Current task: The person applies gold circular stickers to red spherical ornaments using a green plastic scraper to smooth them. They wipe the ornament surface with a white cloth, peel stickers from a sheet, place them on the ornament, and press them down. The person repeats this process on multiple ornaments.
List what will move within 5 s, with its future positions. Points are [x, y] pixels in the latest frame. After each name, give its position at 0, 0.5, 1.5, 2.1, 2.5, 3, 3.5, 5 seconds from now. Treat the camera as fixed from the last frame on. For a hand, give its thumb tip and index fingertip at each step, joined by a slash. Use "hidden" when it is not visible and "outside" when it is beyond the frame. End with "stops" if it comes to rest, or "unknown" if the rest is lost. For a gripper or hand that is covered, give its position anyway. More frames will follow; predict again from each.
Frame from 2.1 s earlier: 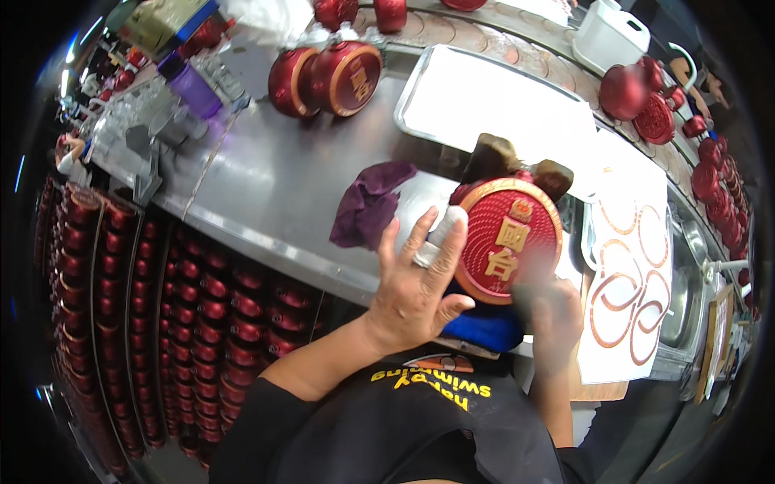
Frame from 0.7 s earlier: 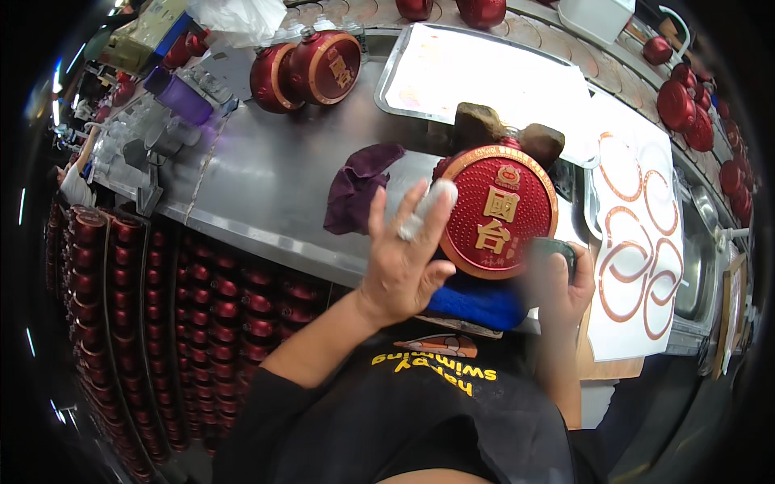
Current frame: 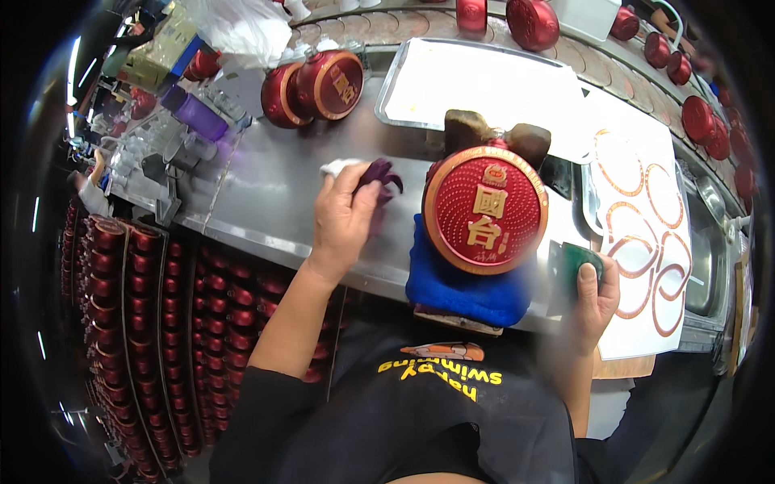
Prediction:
purple cloth: [379, 184] [483, 186] [485, 206] [482, 239] [482, 232] [462, 159] [478, 251] [363, 213]
green plastic scraper: [578, 265] [597, 276] [548, 245] [546, 242] [547, 245] [549, 241] [550, 239] [568, 266]
left hand: [374, 184]/[379, 168] [538, 248]/[544, 240] [458, 240]/[475, 221] [455, 272]/[473, 252] [452, 253]/[472, 233] [447, 182]/[458, 162] [452, 282]/[473, 271] [459, 127]/[478, 166]
right hand: [586, 265]/[583, 259] [605, 276]/[601, 268] [548, 240]/[552, 235] [547, 237]/[552, 233] [546, 240]/[551, 236] [549, 240]/[550, 237] [549, 236]/[550, 230] [626, 93]/[623, 69]

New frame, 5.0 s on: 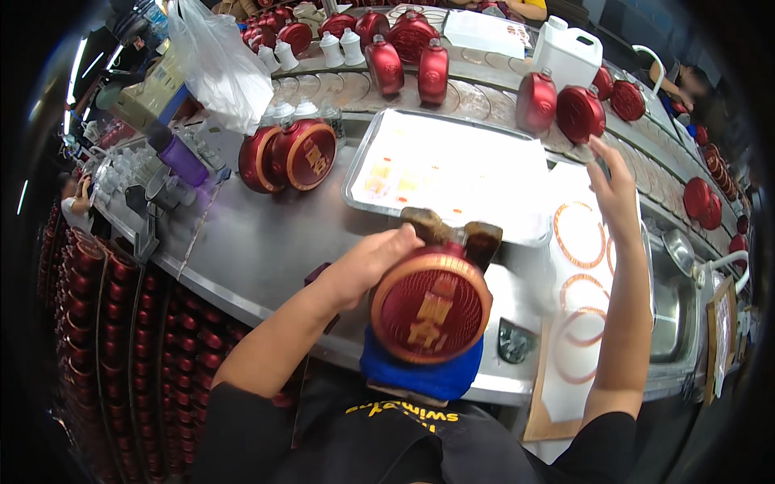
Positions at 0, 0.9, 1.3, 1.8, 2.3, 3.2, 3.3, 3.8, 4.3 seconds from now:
round red bottle: [431, 302] [419, 356] [246, 430] [270, 443] [275, 429] hidden hidden hidden hidden
round red bottle: [580, 115] [610, 118] hidden hidden hidden [452, 321] [451, 317] [443, 293] [434, 295]
left hand: [414, 222]/[432, 253] [458, 331]/[439, 301] [237, 406]/[219, 393] [261, 444]/[258, 451] [271, 427]/[266, 435] [454, 368]/[424, 242] [447, 353]/[421, 234] [427, 267]/[411, 245] [419, 293]/[412, 247]
right hand: [592, 167]/[592, 142] [612, 87]/[611, 89] [505, 156]/[501, 146] [513, 97]/[512, 92] [544, 71]/[541, 68] [509, 257]/[496, 246] [500, 248]/[486, 238] [565, 222]/[553, 200] [547, 176]/[548, 174]

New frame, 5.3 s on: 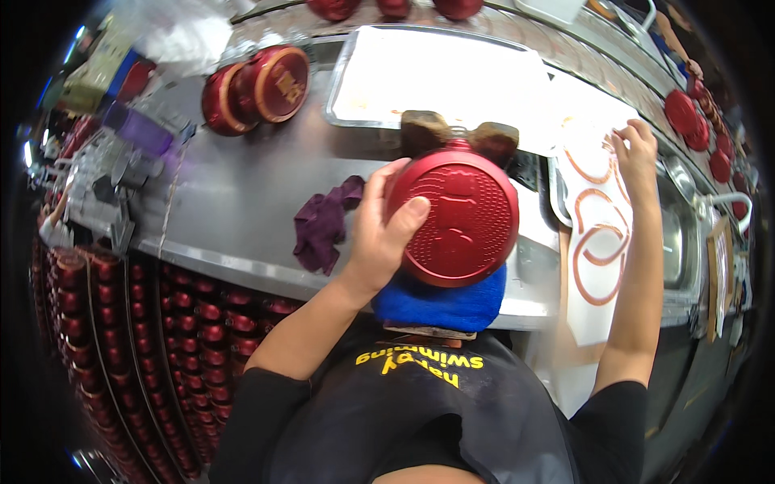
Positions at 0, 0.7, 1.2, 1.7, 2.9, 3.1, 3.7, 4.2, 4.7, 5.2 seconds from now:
green plastic scraper: [529, 271] [529, 271] [529, 271] [529, 271] hidden hidden hidden hidden [451, 195] [509, 237]
left hand: [424, 199]/[411, 163] [435, 204]/[390, 147] [457, 255]/[402, 160] unknown
right hand: [616, 135]/[620, 133] [470, 188]/[477, 180] [474, 185]/[482, 181] [471, 185]/[484, 181] [490, 203]/[504, 162] [488, 202]/[503, 161] [496, 202]/[501, 160] [481, 230]/[515, 168] [472, 220]/[461, 203] [507, 251]/[510, 233]

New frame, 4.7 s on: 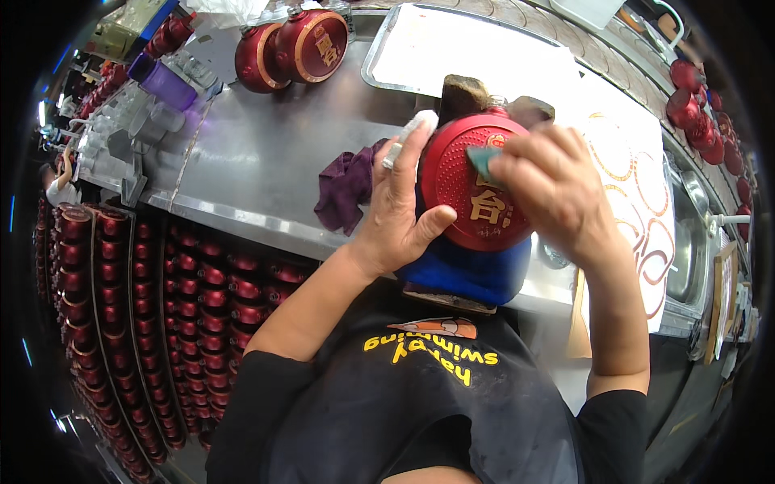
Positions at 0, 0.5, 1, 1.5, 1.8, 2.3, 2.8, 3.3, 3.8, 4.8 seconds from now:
round red bottle: [480, 181] [483, 178] [488, 179] [486, 180] [478, 180] [451, 191] [440, 193] [433, 191] [490, 179] [481, 188]
green plastic scraper: [486, 162] [537, 213] [494, 247] [499, 149] [529, 158] [551, 253] stops
gold ring sticker: [650, 181] [650, 181] [650, 181] [650, 181] [650, 181] [650, 181] [658, 193] [664, 216] [695, 200] [468, 171]
left hand: [464, 228]/[422, 117] [464, 266]/[483, 226] [462, 253]/[416, 161] [460, 251]/[416, 153] [450, 252]/[405, 149] [436, 258]/[377, 160] [430, 257]/[365, 162] [427, 254]/[365, 159] [485, 148]/[479, 93] [473, 119]/[453, 125]
right hand: [507, 185]/[499, 165] [537, 222]/[543, 203] [513, 269]/[505, 258] [493, 156]/[487, 139] [538, 175]/[540, 157] [664, 216]/[673, 222] [664, 219]/[665, 232] [665, 257]/[668, 270] [684, 198]/[685, 199] [524, 138]/[540, 143]

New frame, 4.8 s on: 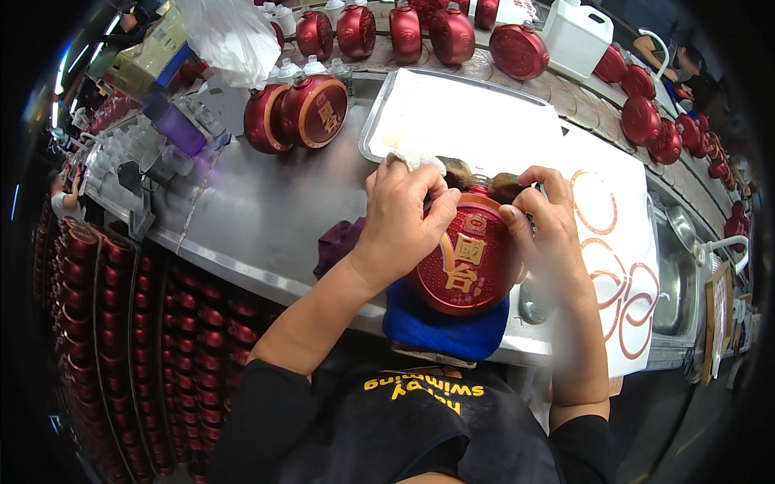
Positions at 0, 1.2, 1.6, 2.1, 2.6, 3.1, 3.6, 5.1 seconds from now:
gold ring sticker: [449, 246] [467, 203] [467, 202] [465, 202] [461, 202] [442, 206] [432, 209] [442, 205]
left hand: [455, 197]/[438, 202] [440, 205]/[427, 208] [442, 203]/[429, 207] [443, 207]/[423, 212] [443, 207]/[425, 212] [432, 216]/[421, 214] [422, 241]/[407, 225] [441, 216]/[427, 204]
right hand: [502, 210]/[517, 213] [497, 245]/[494, 208] [499, 244]/[498, 207] [500, 242]/[500, 206] [499, 241]/[495, 201] [491, 240]/[480, 200] stops

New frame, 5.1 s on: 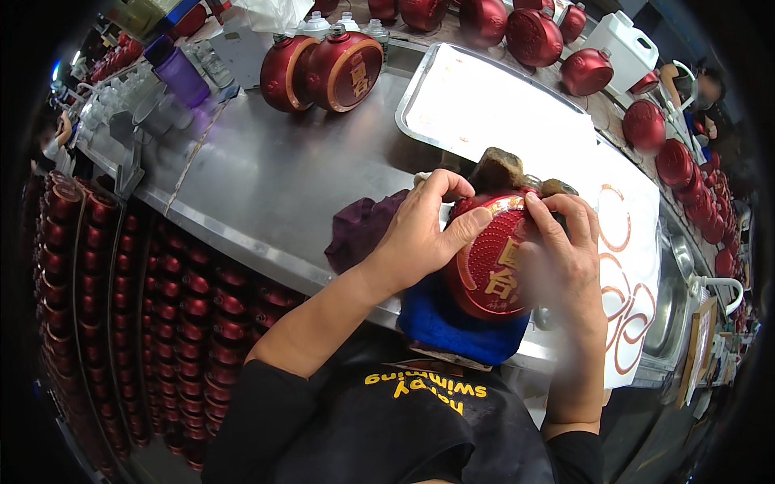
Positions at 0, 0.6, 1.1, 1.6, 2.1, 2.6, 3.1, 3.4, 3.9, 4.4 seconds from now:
round red bottle: [494, 257] [497, 255] [493, 256] [494, 255] [496, 255] [491, 252] [491, 253] [491, 253] [509, 263] [509, 263]
gold ring sticker: [500, 204] [508, 202] [491, 206] [485, 210] [496, 205] [482, 211] [481, 211] [481, 212] [541, 214] [550, 237]
left hand: [487, 214]/[468, 196] [499, 200]/[479, 193] [467, 203]/[472, 192] [466, 272]/[459, 194] [477, 214]/[479, 193] [465, 265]/[459, 193] [466, 276]/[458, 192] [463, 280]/[451, 191] [509, 262]/[528, 191] [534, 257]/[549, 209]
right hand: [529, 246]/[528, 202] [527, 244]/[531, 198] [528, 245]/[526, 201] [530, 244]/[529, 198] [527, 245]/[525, 203] [521, 247]/[520, 201] [520, 245]/[520, 200] [519, 247]/[521, 200] [544, 259]/[557, 217] [549, 277]/[555, 262]

